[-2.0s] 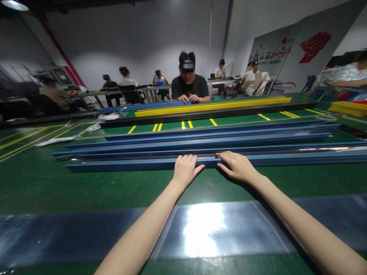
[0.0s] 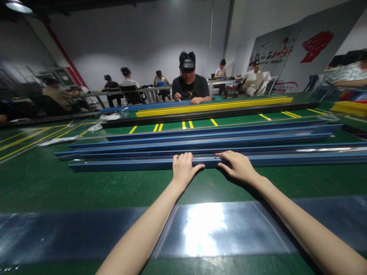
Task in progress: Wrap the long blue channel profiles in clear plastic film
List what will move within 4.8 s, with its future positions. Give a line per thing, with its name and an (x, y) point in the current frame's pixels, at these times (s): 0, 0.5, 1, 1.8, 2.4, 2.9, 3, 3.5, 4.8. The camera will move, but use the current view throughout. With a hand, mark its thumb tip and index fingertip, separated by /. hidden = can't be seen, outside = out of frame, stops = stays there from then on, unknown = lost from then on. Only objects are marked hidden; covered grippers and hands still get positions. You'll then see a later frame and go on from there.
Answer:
left hand: (204, 166)/(193, 161) (204, 165)/(192, 161) (204, 166)/(195, 161) (204, 166)/(195, 162) (204, 166)/(196, 161) (204, 166)/(196, 160) (204, 166)/(196, 160) (204, 166)/(197, 160) (205, 166)/(200, 159)
right hand: (220, 164)/(216, 157) (220, 164)/(218, 159) (219, 164)/(222, 163) (219, 164)/(222, 163) (219, 164)/(222, 163) (219, 164)/(222, 163) (219, 165)/(222, 163) (214, 162)/(216, 161) (237, 160)/(239, 161)

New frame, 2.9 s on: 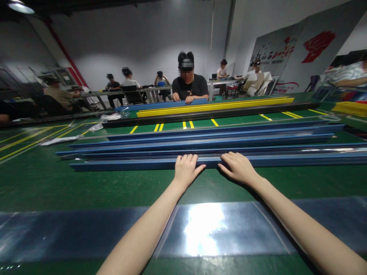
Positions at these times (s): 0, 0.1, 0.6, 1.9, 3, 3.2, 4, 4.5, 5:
long blue channel profile: (214, 161) (214, 161) (213, 161) (221, 161) (218, 161) (222, 161) (217, 161) (215, 161) (214, 162)
right hand: (220, 165)/(222, 163) (220, 165)/(222, 163) (215, 162)/(216, 162) (238, 160)/(240, 162) (221, 159)/(225, 161) (227, 160)/(232, 161) (219, 168)/(218, 160) (216, 166)/(215, 161) (216, 165)/(214, 160)

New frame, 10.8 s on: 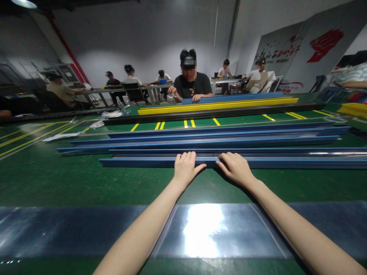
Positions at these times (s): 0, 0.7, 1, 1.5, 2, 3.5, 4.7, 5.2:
long blue channel profile: (214, 162) (214, 162) (214, 162) (214, 162) (214, 162) (231, 161) stops
left hand: (205, 165)/(195, 160) (205, 165)/(195, 162) (205, 165)/(196, 162) (205, 165)/(195, 162) (205, 165)/(196, 162) (199, 157)/(196, 161) (198, 158)/(195, 163) (188, 162)/(185, 161)
right hand: (217, 162)/(220, 162) (217, 163)/(220, 163) (217, 163)/(220, 164) (217, 163)/(220, 163) (218, 163)/(220, 164) (206, 162)/(202, 161) stops

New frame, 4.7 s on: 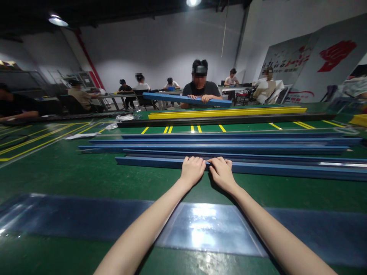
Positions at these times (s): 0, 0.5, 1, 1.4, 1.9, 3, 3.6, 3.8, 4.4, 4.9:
long blue channel profile: (239, 166) (238, 167) (238, 169) (244, 171) (237, 169) (248, 169) (253, 170) (252, 170) stops
left hand: (204, 162)/(201, 166) (195, 164)/(192, 163) (186, 166)/(185, 166) (192, 169)/(191, 170) (193, 170)/(192, 170) (178, 172)/(178, 171) (179, 172)/(179, 171) (180, 172)/(179, 171) (182, 174)/(183, 170) (179, 174)/(179, 168)
right hand: (210, 166)/(206, 164) (211, 166)/(206, 164) (211, 167)/(208, 168) (218, 164)/(215, 171) (204, 170)/(206, 171) (223, 171)/(222, 172) (218, 173)/(225, 172) (208, 173)/(214, 172) (206, 173)/(206, 170) (208, 174)/(208, 171)

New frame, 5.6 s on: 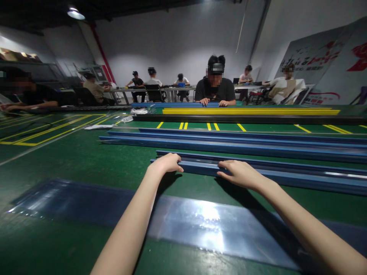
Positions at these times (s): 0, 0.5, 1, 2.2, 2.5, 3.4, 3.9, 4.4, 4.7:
long blue channel profile: (274, 174) (259, 172) (254, 171) (252, 171) (257, 171) (293, 177) (304, 177) (290, 176) (280, 176)
left hand: (182, 171)/(181, 167) (166, 167)/(166, 163) (164, 168)/(163, 162) (170, 167)/(168, 165) (177, 170)/(175, 167) (227, 177)/(222, 171) (251, 180)/(246, 174) (241, 176)/(237, 174) (220, 174)/(217, 173)
right hand: (218, 173)/(218, 170) (202, 172)/(203, 169) (193, 169)/(195, 168) (185, 167)/(187, 169) (191, 168)/(193, 170) (240, 174)/(239, 173) (267, 176)/(267, 177) (260, 174)/(262, 179) (245, 175)/(246, 175)

